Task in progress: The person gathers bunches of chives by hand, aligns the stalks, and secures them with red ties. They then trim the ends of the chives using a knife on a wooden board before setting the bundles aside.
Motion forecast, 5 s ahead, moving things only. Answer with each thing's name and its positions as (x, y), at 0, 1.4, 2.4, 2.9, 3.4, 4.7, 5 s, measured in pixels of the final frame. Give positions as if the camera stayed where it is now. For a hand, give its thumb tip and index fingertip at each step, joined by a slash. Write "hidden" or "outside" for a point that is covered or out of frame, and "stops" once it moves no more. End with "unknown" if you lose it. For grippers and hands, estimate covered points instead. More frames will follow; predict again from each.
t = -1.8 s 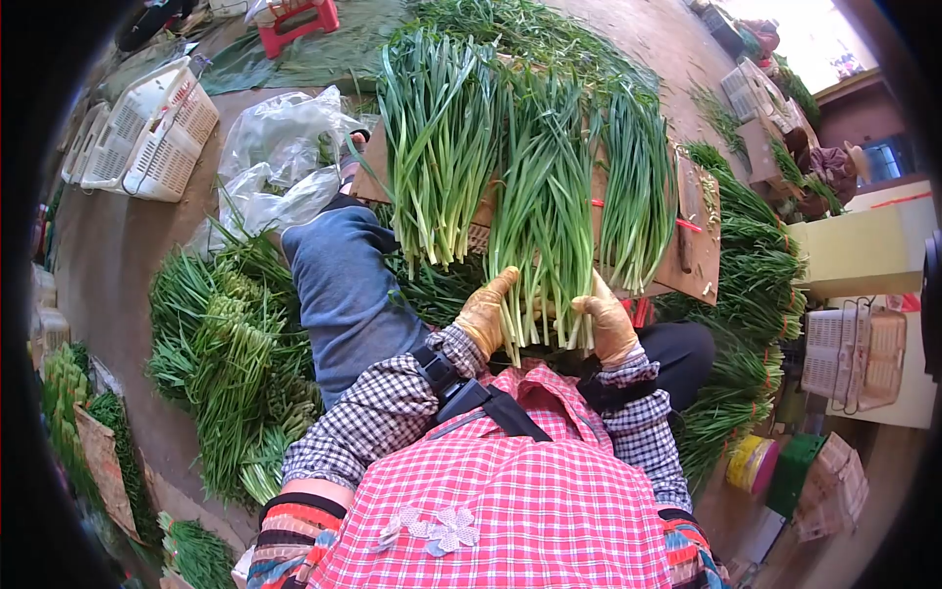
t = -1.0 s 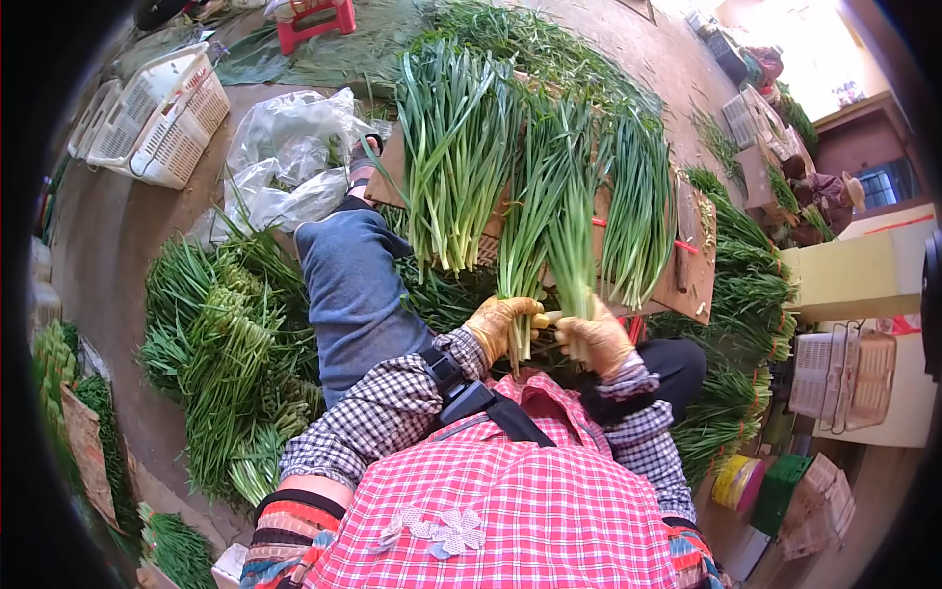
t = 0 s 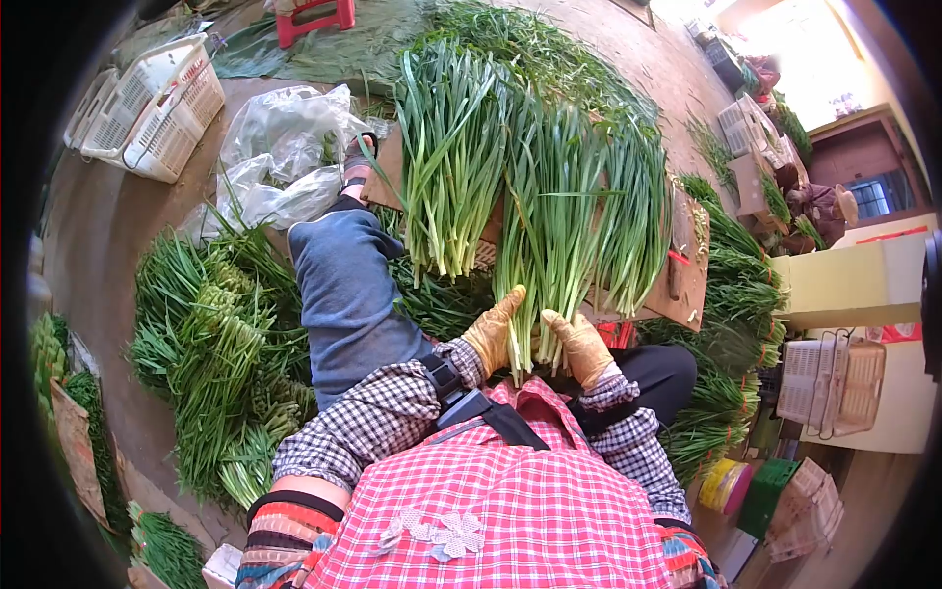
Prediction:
left hand: (517, 287)/(547, 305) (521, 289)/(553, 299) (528, 301)/(553, 306) (531, 310)/(542, 312) stops
right hand: (547, 316)/(551, 308) (615, 203)/(613, 198) (559, 310)/(563, 295) (563, 307)/(570, 271) (550, 328)/(548, 306) (639, 380)/(645, 350) (526, 334)/(546, 326)

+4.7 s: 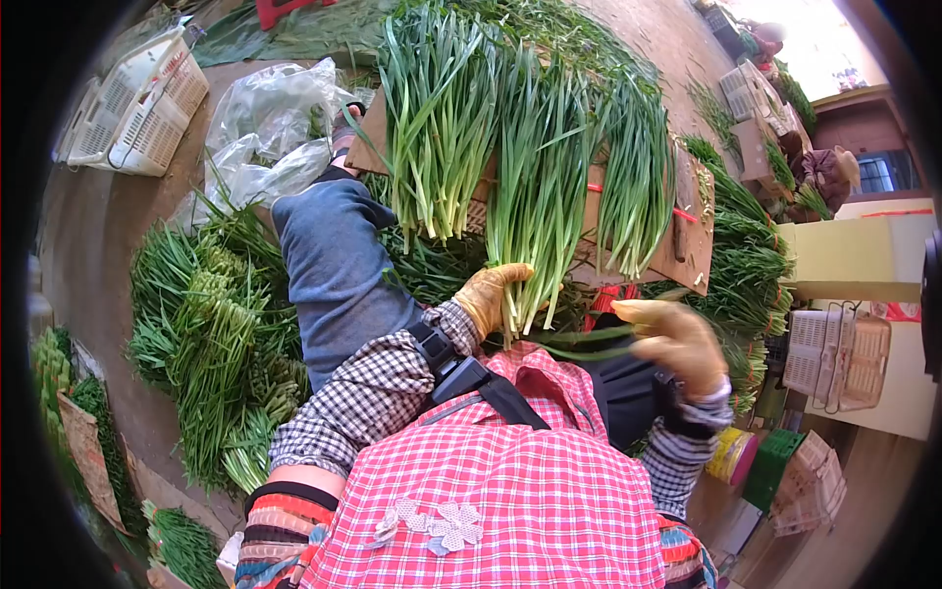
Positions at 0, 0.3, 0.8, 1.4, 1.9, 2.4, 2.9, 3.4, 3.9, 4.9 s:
right hand: (646, 346)/(651, 313) (524, 297)/(545, 288) (558, 338)/(566, 344) (545, 265)/(564, 234) (554, 263)/(575, 224) (549, 268)/(570, 215) (586, 240)/(589, 239) (558, 252)/(564, 251) (546, 278)/(548, 230) (561, 257)/(564, 256)

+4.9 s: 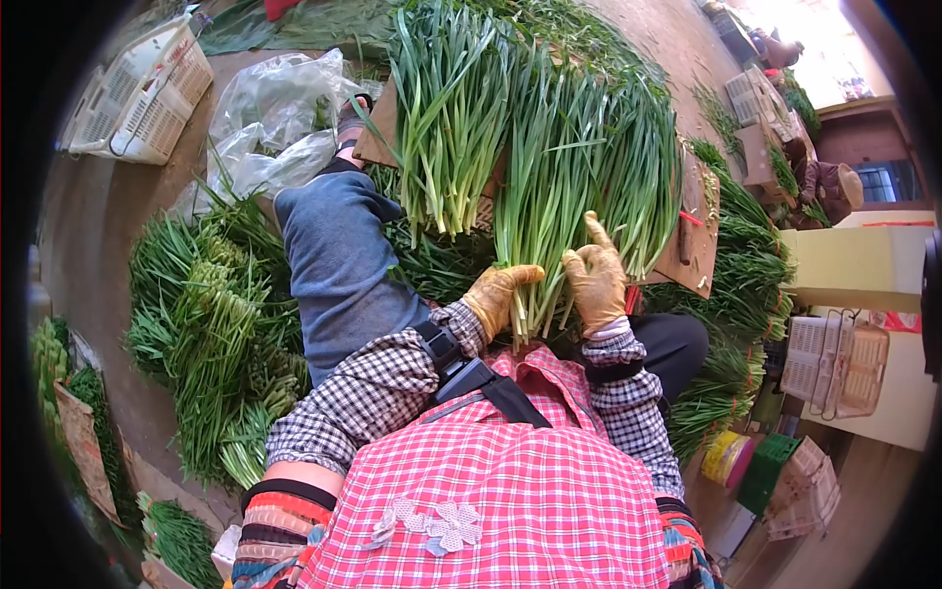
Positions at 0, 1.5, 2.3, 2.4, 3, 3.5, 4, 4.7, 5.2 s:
left hand: (537, 269)/(544, 272) (537, 270)/(544, 273) (534, 267)/(545, 271) (532, 265)/(542, 269) (534, 265)/(537, 270) (535, 270)/(538, 269) (547, 276)/(547, 267) (548, 286)/(538, 260) (547, 292)/(541, 272)
right hand: (570, 257)/(572, 255) (580, 254)/(581, 233) (607, 294)/(600, 311) (589, 304)/(592, 308) (552, 292)/(556, 288) (574, 233)/(581, 234) (545, 284)/(565, 256) (541, 173)/(548, 165) (624, 300)/(616, 306)

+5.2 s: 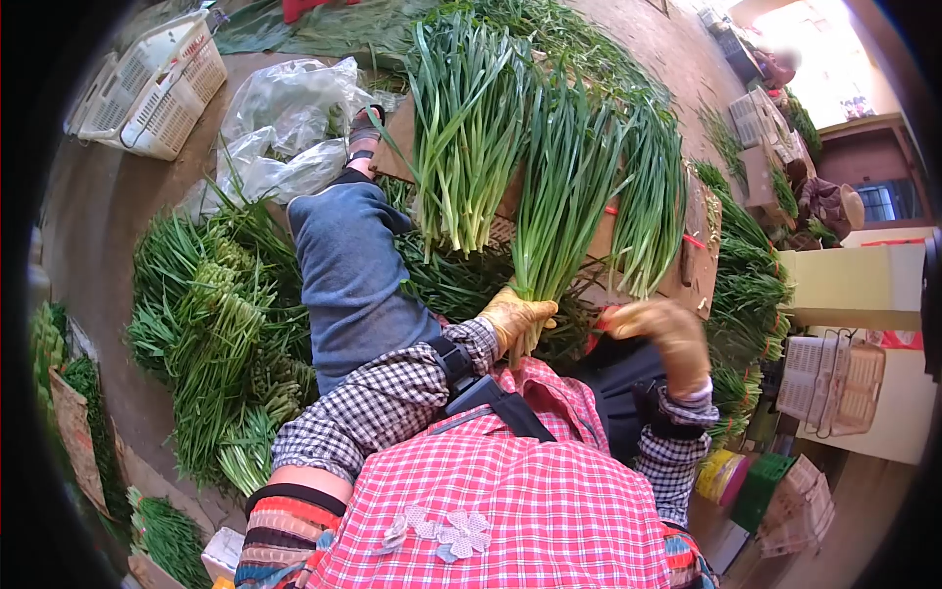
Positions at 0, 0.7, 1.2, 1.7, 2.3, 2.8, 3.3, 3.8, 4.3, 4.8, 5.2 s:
bunch of green chives: (559, 209) (584, 223) (570, 225) (580, 218) (626, 206) (558, 170) (567, 188) (561, 187) (566, 193) (567, 183) (564, 178)
left hand: (554, 310)/(548, 291) (556, 274)/(547, 251) (567, 276)/(578, 290) (606, 276)/(596, 265) (649, 209)/(647, 187) (573, 225)/(588, 255) (576, 239)/(597, 262) (579, 248)/(597, 265) (579, 251)/(598, 263) (582, 262)/(595, 266) (590, 277)/(598, 287)
right hand: (630, 321)/(622, 327) (600, 288)/(566, 283) (561, 304)/(562, 288) (580, 300)/(582, 272) (613, 207)/(615, 184) (581, 242)/(582, 242) (593, 335)/(592, 336) (594, 300)/(608, 297) (558, 331)/(625, 264) (568, 315)/(588, 314) (563, 312)/(596, 269)

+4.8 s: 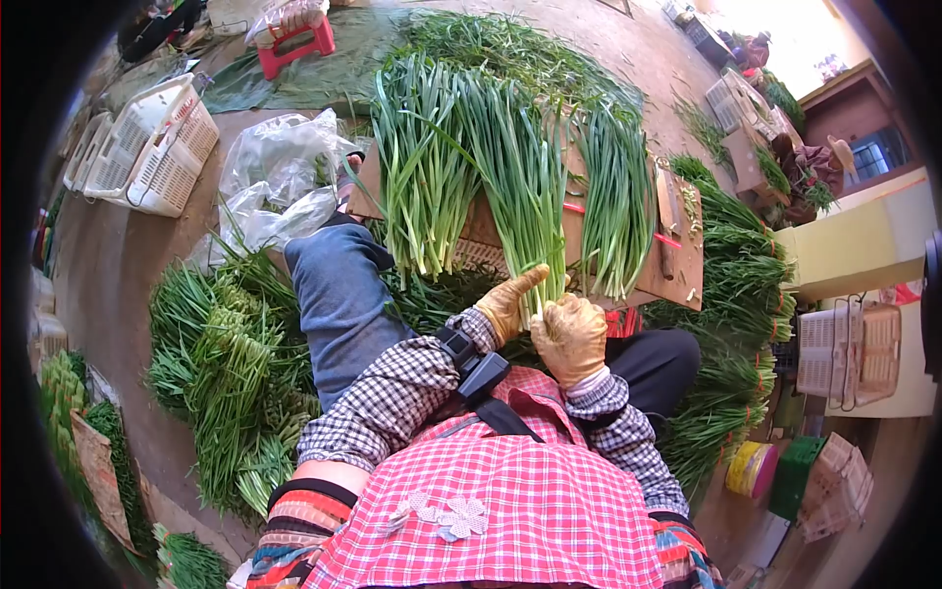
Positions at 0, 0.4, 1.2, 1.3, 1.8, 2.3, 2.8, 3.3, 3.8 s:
bunch of green chives: (525, 199) (526, 194) (656, 173) (654, 164) (628, 207) stops
left hand: (543, 269)/(560, 271) (557, 283)/(569, 292) (671, 117)/(663, 132) (663, 114)/(630, 124) (634, 230)/(626, 190) (542, 308)/(534, 273) (511, 350)/(511, 326) (382, 214)/(366, 209) (440, 231)/(441, 234)
right hand: (534, 320)/(552, 316) (531, 318)/(564, 275) (661, 279)/(679, 243) (647, 270)/(666, 239) (634, 275)/(667, 261) (650, 295)/(650, 314) (543, 347)/(549, 310) (490, 258)/(482, 261) (450, 241)/(449, 248)

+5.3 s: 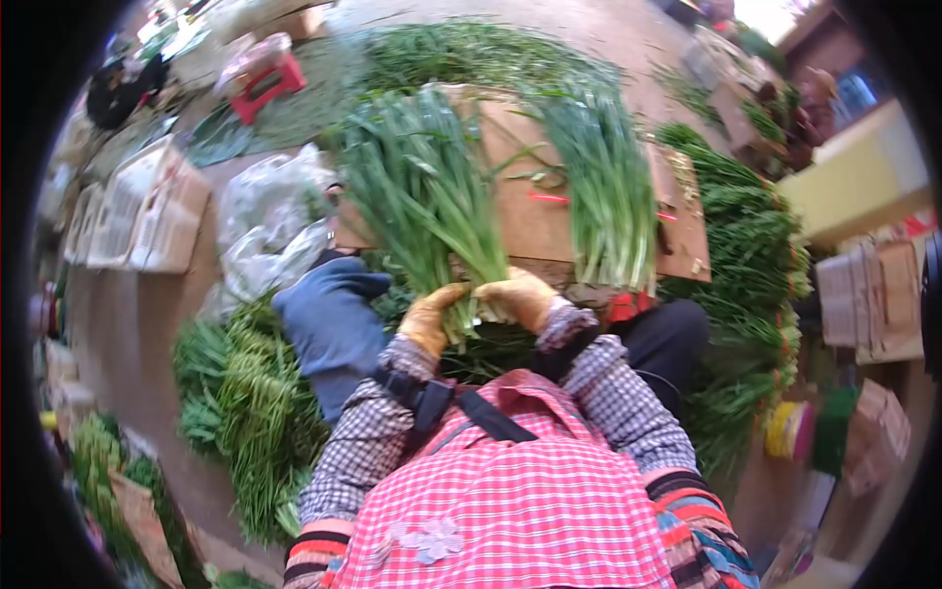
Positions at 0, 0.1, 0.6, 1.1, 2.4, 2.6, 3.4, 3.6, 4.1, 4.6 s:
bunch of green chives: (453, 206) (459, 207) (458, 198) (478, 197) (508, 178) (440, 210) (359, 197) (339, 211) (324, 230) (310, 249)
bunch of green chives: (400, 218) (395, 226) (422, 209) (421, 210) (416, 151) stops
left hand: (455, 288)/(467, 285) (453, 288)/(467, 287) (453, 291)/(462, 291) (439, 284)/(445, 283) (449, 238)/(432, 212) (422, 241)/(477, 204) (409, 201)/(393, 168) (374, 209)/(386, 199) (327, 213)/(327, 189) (318, 251)/(304, 197)
right hand: (483, 291)/(478, 288) (486, 286)/(482, 286) (473, 285)/(471, 269) (497, 276)/(494, 266) (544, 281)/(525, 272) (515, 323)/(500, 315) (501, 289)/(504, 271) (511, 316)/(517, 310) (482, 328)/(462, 316) (545, 265)/(490, 247)

